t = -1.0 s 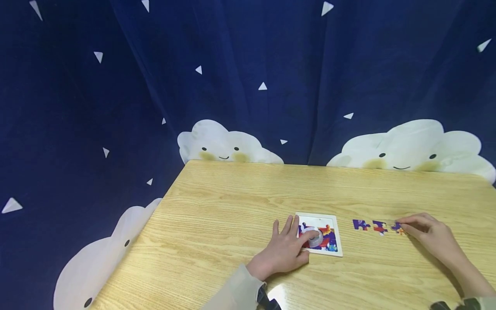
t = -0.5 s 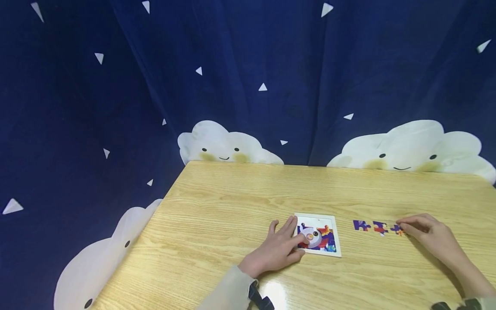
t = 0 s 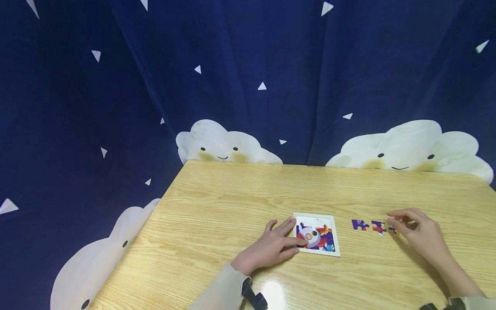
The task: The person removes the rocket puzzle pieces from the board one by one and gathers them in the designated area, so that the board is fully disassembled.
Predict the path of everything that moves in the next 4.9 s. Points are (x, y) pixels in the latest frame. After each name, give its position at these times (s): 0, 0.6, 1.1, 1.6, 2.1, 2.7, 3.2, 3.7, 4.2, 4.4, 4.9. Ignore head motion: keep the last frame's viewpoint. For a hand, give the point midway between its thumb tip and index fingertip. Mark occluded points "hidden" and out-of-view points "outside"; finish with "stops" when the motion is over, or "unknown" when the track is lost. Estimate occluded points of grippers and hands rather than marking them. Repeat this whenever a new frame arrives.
purple, white and red edge puzzle piece: (301, 232) (301, 232) (301, 232) (301, 232) (300, 230) (300, 231) (301, 230) (303, 228) (308, 228) (312, 229) (328, 230)
right hand: (388, 217) (341, 221) (314, 223) (306, 228) (304, 228) (303, 227) (305, 226) (307, 222) (312, 222) (317, 222) (330, 225)

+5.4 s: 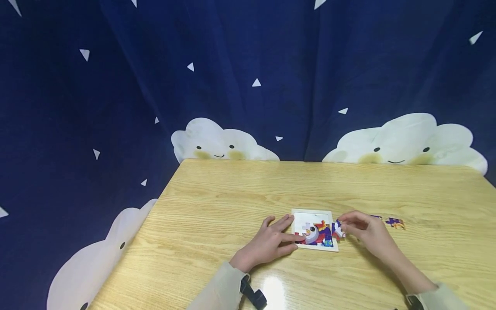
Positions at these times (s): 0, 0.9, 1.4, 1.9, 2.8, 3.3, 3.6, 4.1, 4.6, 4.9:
purple, white and red edge puzzle piece: (339, 229) (359, 233) (361, 234) (360, 234) (360, 234) (361, 235) (361, 234) hidden hidden hidden
right hand: (341, 223) (361, 227) (364, 227) (363, 227) (364, 228) (363, 227) (363, 226) (350, 226) (331, 226) (322, 226)

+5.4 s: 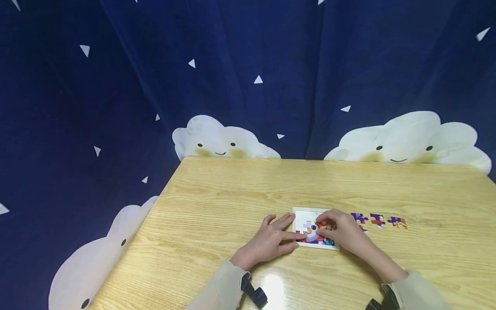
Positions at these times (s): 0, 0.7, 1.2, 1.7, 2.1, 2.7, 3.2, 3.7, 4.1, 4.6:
white rocket-window puzzle piece: (312, 228) (312, 228) (312, 228) (312, 228) (312, 227) (313, 227) (316, 226) (325, 227) (336, 228) (353, 230)
right hand: (318, 227) (318, 226) (319, 227) (319, 227) (320, 225) (321, 222) (325, 221) (332, 223) (343, 226) (359, 226)

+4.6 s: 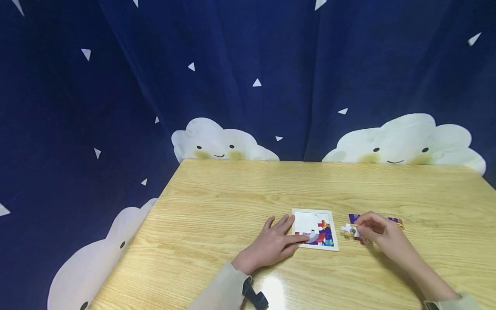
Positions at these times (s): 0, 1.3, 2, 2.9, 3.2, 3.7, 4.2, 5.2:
white rocket-window puzzle piece: (351, 230) (378, 236) (381, 236) (380, 236) (379, 237) hidden hidden (383, 237)
right hand: (357, 226) (386, 231) (387, 232) (385, 233) (385, 232) (373, 230) (345, 230) (324, 226)

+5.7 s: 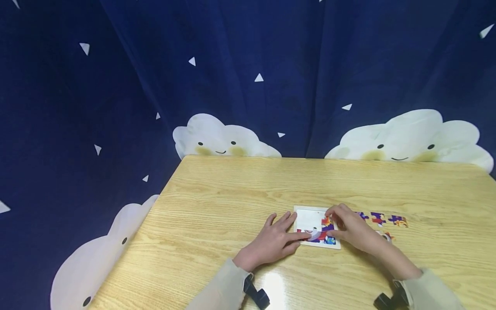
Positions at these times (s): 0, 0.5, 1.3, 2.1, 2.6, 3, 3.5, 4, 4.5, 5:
orange, red and purple puzzle piece: (328, 226) (328, 225) (329, 223) (337, 226) (351, 228) (361, 229) (380, 232) (393, 235) (403, 235) (406, 236)
right hand: (326, 224) (328, 225) (330, 221) (338, 222) (352, 223) (363, 224) (382, 227) (395, 229) (405, 230) (408, 231)

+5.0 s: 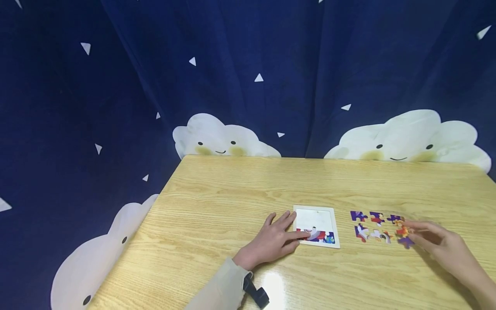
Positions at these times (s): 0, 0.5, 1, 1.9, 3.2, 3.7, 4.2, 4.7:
right hand: (406, 231) (406, 231) (405, 231) (390, 228) (324, 232) (311, 235) stops

